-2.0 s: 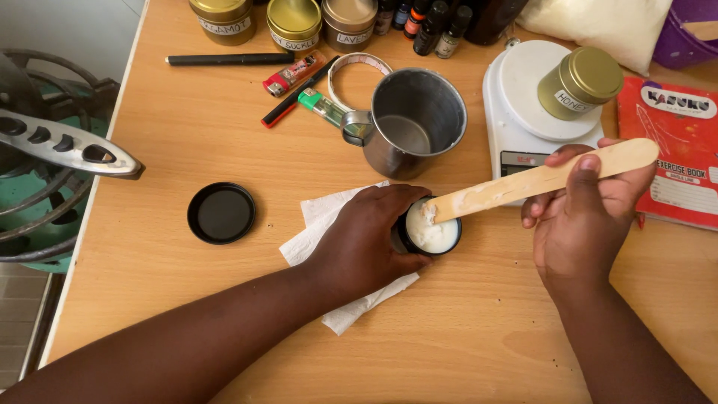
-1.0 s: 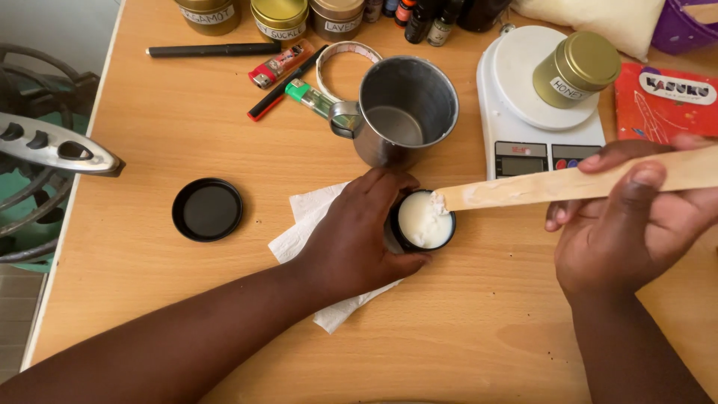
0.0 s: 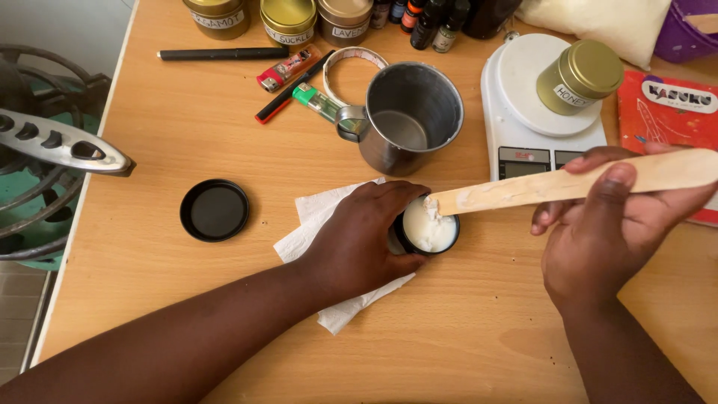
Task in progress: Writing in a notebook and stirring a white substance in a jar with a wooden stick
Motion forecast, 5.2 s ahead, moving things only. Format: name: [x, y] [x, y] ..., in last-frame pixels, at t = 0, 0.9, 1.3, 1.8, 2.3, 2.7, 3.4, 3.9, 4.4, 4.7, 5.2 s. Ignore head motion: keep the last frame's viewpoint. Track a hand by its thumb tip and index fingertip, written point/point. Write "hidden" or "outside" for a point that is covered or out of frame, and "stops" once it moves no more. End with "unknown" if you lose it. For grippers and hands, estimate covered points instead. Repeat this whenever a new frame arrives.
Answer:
flat wooden stick: [574, 184] [507, 180] [564, 177] [593, 192] [591, 191] [580, 171] [536, 174] [521, 182] [557, 171] [543, 173] [506, 186]
right hand: [623, 161]/[653, 158] [550, 154]/[559, 150] [616, 153]/[632, 149] [666, 178]/[686, 158] [665, 172]/[681, 153] [623, 147]/[658, 135] [575, 146]/[589, 141] [560, 151]/[572, 145] [599, 142]/[618, 139] [580, 144]/[597, 139] [544, 152]/[553, 147]

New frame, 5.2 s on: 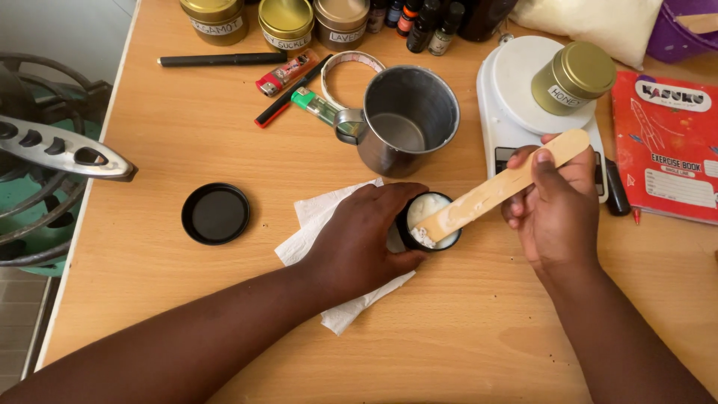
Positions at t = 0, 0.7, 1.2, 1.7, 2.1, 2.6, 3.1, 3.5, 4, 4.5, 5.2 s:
flat wooden stick: [503, 186] [564, 171] [543, 173] [526, 179] [508, 188] [581, 178] [580, 196] [583, 194] [566, 178] [524, 180] [583, 185]
left hand: [423, 258]/[430, 196] [422, 258]/[431, 195] [423, 260]/[429, 194] [425, 260]/[432, 195] [425, 260]/[432, 195] [431, 271]/[428, 189] stops
right hand: [539, 152]/[548, 146] [606, 140]/[627, 135] [578, 144]/[595, 139] [563, 148]/[575, 143] [549, 154]/[557, 149] [629, 150]/[652, 142] [633, 187]/[661, 173] [639, 172]/[658, 159] [611, 152]/[642, 141] [565, 153]/[577, 150] [632, 157]/[652, 153]

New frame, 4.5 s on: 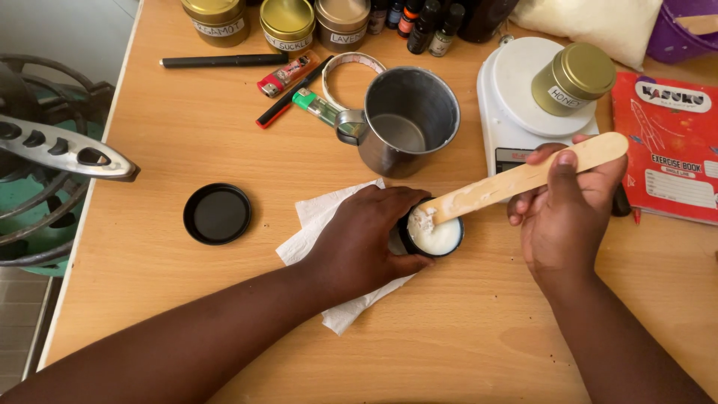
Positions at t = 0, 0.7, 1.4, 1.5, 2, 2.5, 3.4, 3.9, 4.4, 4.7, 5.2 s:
flat wooden stick: [524, 180] [583, 184] [535, 177] [524, 180] [542, 177] [556, 173] [517, 179] [497, 191] [553, 155] [541, 126] [530, 137]
right hand: [565, 152]/[577, 150] [631, 157]/[651, 153] [574, 149]/[588, 147] [565, 150]/[577, 149] [586, 149]/[600, 147] [596, 144]/[613, 140] [548, 151]/[561, 146] [534, 158]/[539, 156] [612, 136]/[617, 132] [603, 143]/[610, 131] [611, 146]/[591, 147]

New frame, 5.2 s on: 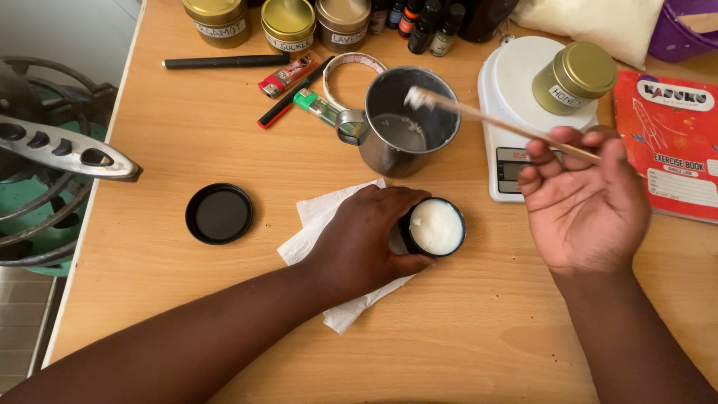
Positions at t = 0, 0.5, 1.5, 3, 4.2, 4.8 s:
flat wooden stick: [530, 136] [519, 135] [576, 204] [547, 276] [513, 183] [588, 175]
right hand: [611, 144]/[591, 145] [601, 150]/[583, 144] [692, 191]/[667, 181] [569, 301]/[527, 275] [545, 153]/[542, 153] [631, 144]/[622, 137]

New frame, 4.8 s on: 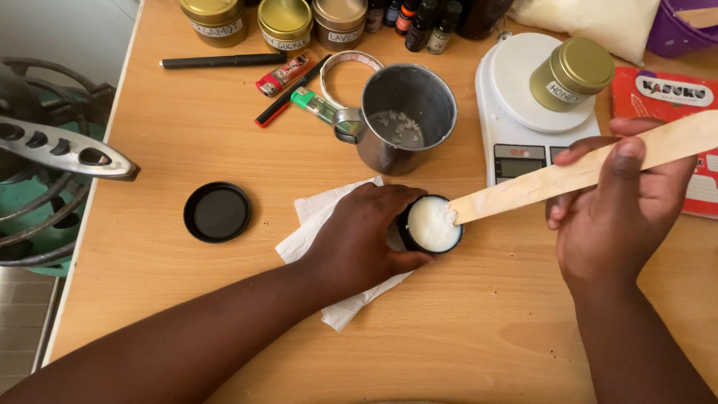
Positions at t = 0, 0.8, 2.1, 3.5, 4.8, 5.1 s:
flat wooden stick: [586, 171] [528, 173] [584, 194] [582, 177] [514, 181] [565, 172]
right hand: [628, 139]/[620, 132] [560, 142]/[552, 146] [639, 170]/[634, 161] [636, 145]/[627, 143] [549, 146]/[543, 151] [605, 142]/[595, 145]

